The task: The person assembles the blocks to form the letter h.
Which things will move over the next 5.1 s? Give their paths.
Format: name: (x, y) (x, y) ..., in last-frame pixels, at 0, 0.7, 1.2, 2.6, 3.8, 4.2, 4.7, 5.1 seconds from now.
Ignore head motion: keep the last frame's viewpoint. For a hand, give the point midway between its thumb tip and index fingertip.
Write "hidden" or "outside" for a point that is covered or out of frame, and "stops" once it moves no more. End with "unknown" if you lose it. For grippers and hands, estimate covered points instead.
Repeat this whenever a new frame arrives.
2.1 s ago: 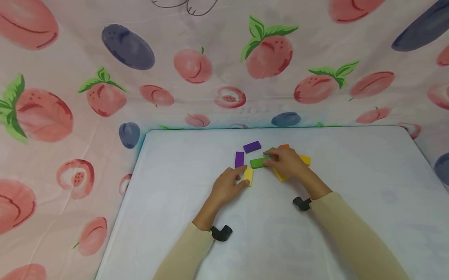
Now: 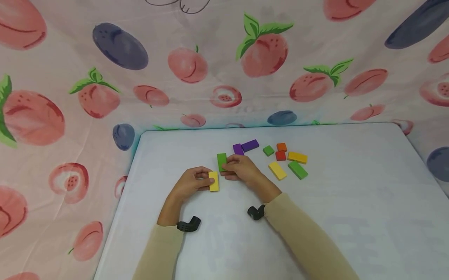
yellow rectangular block: (214, 181) (222, 185) (222, 184) (223, 185) (224, 184) (224, 184) (225, 186) (224, 189)
green rectangular block: (222, 162) (225, 163) (228, 166) (226, 167) (224, 167) (225, 167) (225, 169) (225, 171)

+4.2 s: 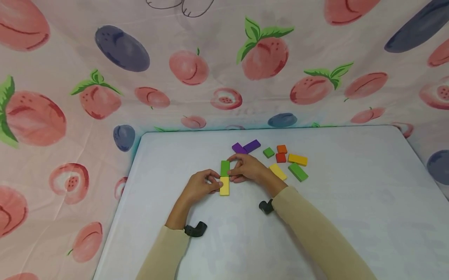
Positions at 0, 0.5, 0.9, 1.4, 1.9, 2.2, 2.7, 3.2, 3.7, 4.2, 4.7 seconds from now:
right hand: (228, 167) (229, 168) (229, 170) (230, 171) (229, 171) (229, 172) (231, 169) (246, 157) (271, 164) (275, 170) (275, 172)

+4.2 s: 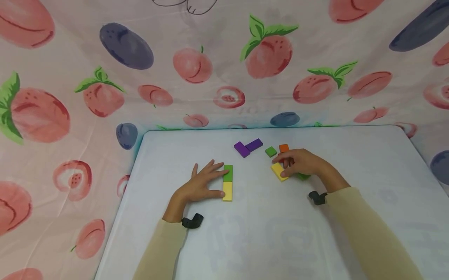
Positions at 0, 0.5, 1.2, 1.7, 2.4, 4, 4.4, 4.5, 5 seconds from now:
yellow rectangular block: (280, 172) (280, 172) (281, 173) (282, 175) (276, 168) (232, 155) stops
right hand: (277, 169) (278, 171) (280, 173) (282, 173) (274, 164) (234, 151) stops

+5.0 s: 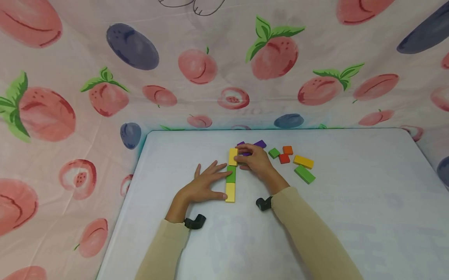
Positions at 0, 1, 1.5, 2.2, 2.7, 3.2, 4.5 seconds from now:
right hand: (236, 153) (235, 156) (235, 157) (235, 157) (235, 156) (245, 143) (246, 148)

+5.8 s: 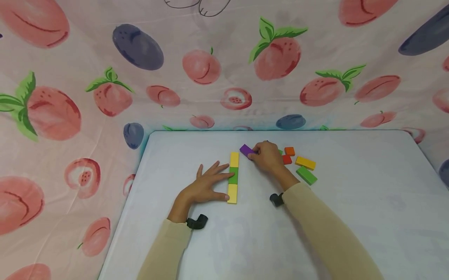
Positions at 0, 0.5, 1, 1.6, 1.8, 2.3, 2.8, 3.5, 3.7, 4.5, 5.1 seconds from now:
purple rectangular block: (246, 151) (247, 151) (247, 145) (246, 144) (245, 144) (241, 142) (241, 142) (240, 143) (239, 143) stops
right hand: (252, 154) (252, 153) (249, 143) (246, 142) (246, 142) (243, 141) (243, 140) (243, 140) (242, 140) stops

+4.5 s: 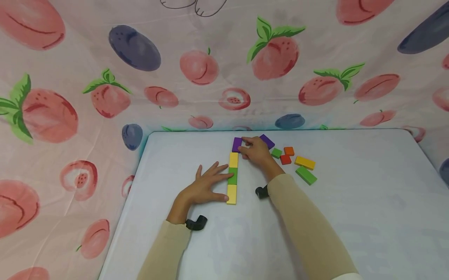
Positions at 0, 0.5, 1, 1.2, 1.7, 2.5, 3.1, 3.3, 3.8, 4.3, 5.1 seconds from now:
right hand: (241, 143) (240, 143) (239, 143) (239, 143) (239, 143) (241, 141) (251, 140) (264, 139) (299, 150) (311, 162) (312, 164)

